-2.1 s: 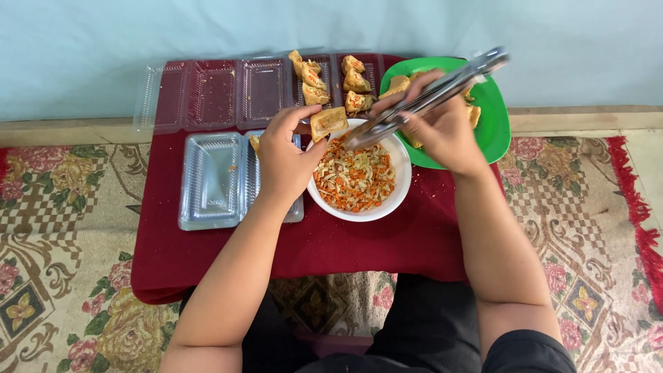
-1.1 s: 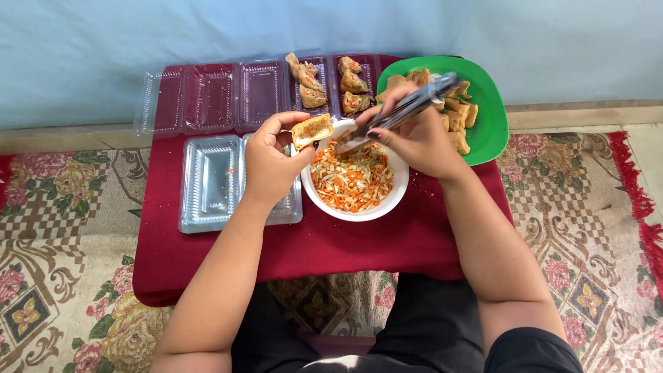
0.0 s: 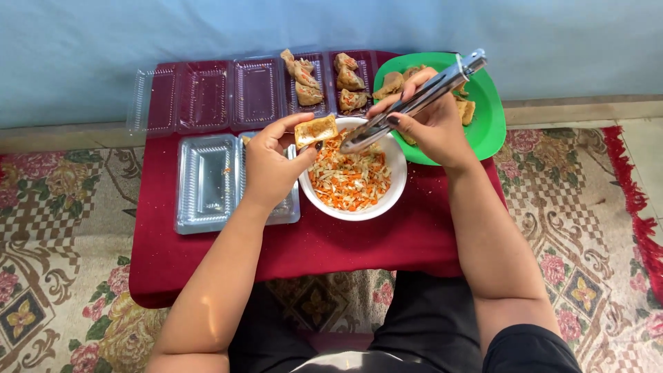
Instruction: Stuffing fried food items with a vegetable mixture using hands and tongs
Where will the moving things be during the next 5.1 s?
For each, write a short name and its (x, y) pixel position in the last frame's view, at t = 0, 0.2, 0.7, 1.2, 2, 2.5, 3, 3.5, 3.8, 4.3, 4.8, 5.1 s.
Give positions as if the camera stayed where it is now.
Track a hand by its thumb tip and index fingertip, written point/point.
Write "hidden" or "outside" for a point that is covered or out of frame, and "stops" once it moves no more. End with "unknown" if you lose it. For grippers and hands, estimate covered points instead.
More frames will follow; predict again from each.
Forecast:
metal tongs: (413, 103) (404, 106) (411, 103) (396, 116) (410, 105) (407, 109) (406, 111) (401, 113) (397, 116) (404, 111) (401, 112) (410, 107)
right hand: (388, 115)/(406, 97) (378, 121)/(395, 104) (386, 124)/(406, 98) (372, 136)/(388, 120) (382, 117)/(402, 102) (378, 121)/(400, 105) (379, 127)/(398, 111) (376, 133)/(393, 118) (374, 135)/(390, 121) (376, 129)/(394, 114) (375, 131)/(394, 116) (384, 120)/(404, 109)

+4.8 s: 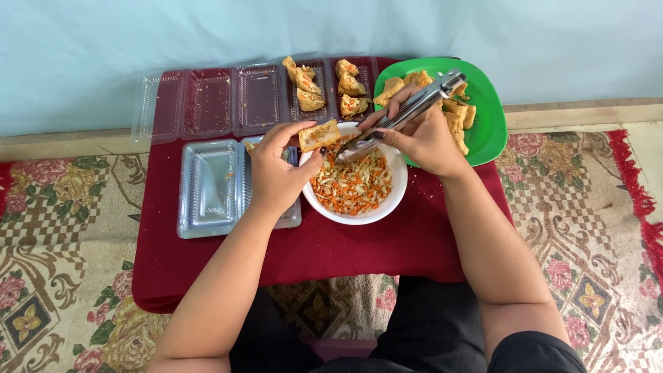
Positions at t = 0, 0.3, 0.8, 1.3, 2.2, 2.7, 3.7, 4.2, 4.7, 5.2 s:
metal tongs: (402, 115) (411, 110) (407, 113) (434, 96) (406, 115) (424, 99) (400, 114) (405, 111) (429, 92) (422, 101)
hollow fried tofu piece: (319, 136) (318, 136) (319, 136) (324, 140) (324, 155) (320, 138) (321, 138) (322, 138) (323, 137) (333, 150)
left hand: (316, 153)/(314, 124) (317, 152)/(314, 124) (318, 154)/(316, 125) (318, 161)/(318, 126) (327, 165)/(327, 142) (316, 159)/(314, 126) (316, 155)/(316, 125) (317, 156)/(318, 127) (316, 157)/(316, 127) (329, 166)/(332, 134)
right hand: (375, 134)/(395, 119) (385, 122)/(404, 112) (380, 131)/(398, 119) (425, 102)/(446, 88) (387, 127)/(403, 106) (402, 114)/(421, 93) (375, 130)/(392, 115) (379, 129)/(396, 114) (420, 97)/(438, 85) (421, 96)/(434, 86)

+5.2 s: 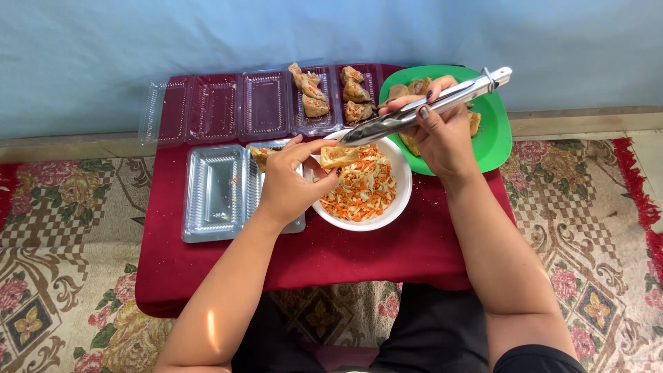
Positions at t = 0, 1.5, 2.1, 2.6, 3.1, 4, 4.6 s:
metal tongs: (425, 109) (406, 121) (400, 124) (424, 104) (419, 107) (415, 111) (407, 116)
hollow fried tofu piece: (338, 156) (324, 144) (325, 144) (324, 144) (333, 155) (327, 146) (327, 146)
left hand: (334, 173)/(337, 142) (320, 162)/(323, 133) (321, 163)/(323, 133) (321, 163)/(322, 134) (331, 171)/(332, 143) (325, 162)/(326, 134) (325, 164)/(326, 136)
right hand: (424, 105)/(436, 95) (384, 136)/(399, 120) (377, 137)/(390, 123) (414, 101)/(431, 94) (415, 105)/(429, 95) (390, 118)/(411, 103) (378, 126)/(400, 114)

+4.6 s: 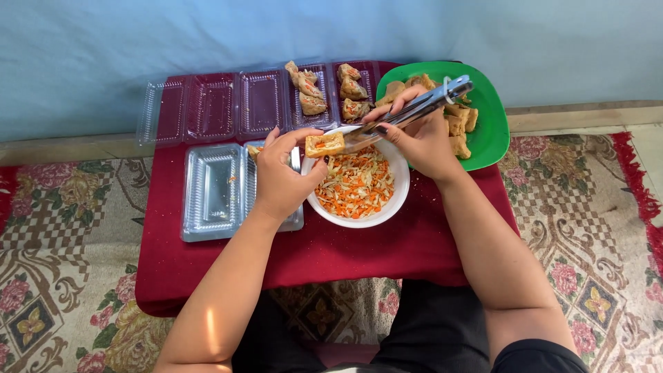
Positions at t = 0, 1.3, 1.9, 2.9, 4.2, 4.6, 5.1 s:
metal tongs: (404, 114) (405, 126) (409, 172) (389, 128) (407, 117) (415, 113) (420, 111)
right hand: (376, 124)/(397, 112) (380, 151)/(393, 128) (389, 202)/(391, 180) (377, 154)/(380, 130) (386, 136)/(402, 112) (395, 121)/(412, 108) (398, 127)/(417, 107)

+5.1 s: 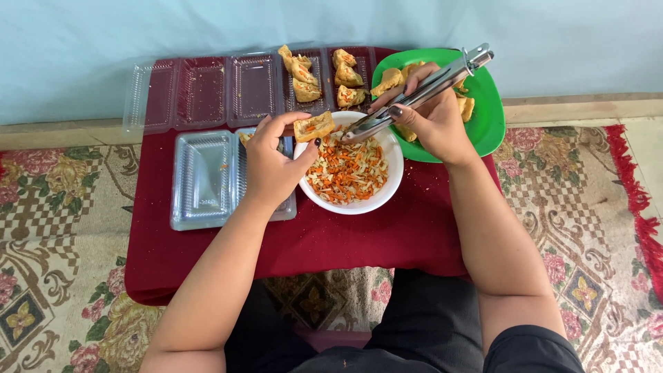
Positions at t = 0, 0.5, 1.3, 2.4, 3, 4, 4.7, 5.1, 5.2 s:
metal tongs: (416, 95) (413, 96) (412, 96) (427, 88) (408, 102) (399, 106) (429, 87) (416, 101) (415, 101)
hollow fried tofu piece: (314, 126) (315, 127) (326, 140) (318, 128) (321, 131) (321, 129) (324, 136) (329, 146) (329, 145)
left hand: (312, 148)/(307, 117) (313, 148)/(308, 118) (323, 155)/(320, 125) (314, 149)/(310, 117) (317, 150)/(313, 119) (317, 146)/(316, 119) (318, 155)/(316, 126) (328, 160)/(324, 133) (328, 160)/(324, 133)
right hand: (393, 111)/(414, 91) (391, 111)/(409, 94) (401, 107)/(416, 88) (408, 100)/(426, 80) (384, 123)/(402, 101) (374, 125)/(389, 111) (423, 93)/(439, 79) (403, 105)/(421, 90) (403, 106)/(420, 91)

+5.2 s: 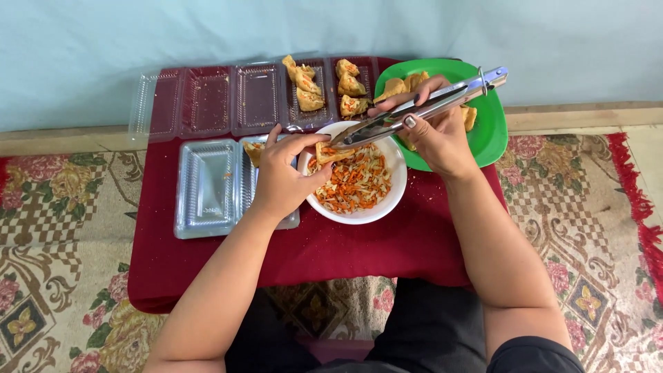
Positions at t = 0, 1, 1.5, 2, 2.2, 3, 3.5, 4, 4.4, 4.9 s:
metal tongs: (417, 110) (419, 108) (413, 112) (408, 114) (428, 101) (417, 111) (442, 94) (410, 114) (404, 117) (415, 111)
hollow fried tofu piece: (333, 152) (324, 139) (325, 139) (324, 139) (325, 141) (329, 152) (328, 142) stops
left hand: (332, 166)/(328, 140) (321, 156)/(320, 125) (322, 155)/(321, 125) (321, 156)/(320, 127) (321, 157)/(320, 130) (330, 165)/(325, 139) (325, 157)/(324, 130) stops
right hand: (405, 115)/(423, 100) (392, 121)/(411, 109) (383, 124)/(401, 113) (382, 125)/(399, 118) (410, 102)/(426, 96) (406, 112)/(421, 100) (433, 91)/(446, 83) (382, 128)/(399, 117) (376, 131)/(392, 119) (387, 118)/(405, 110)

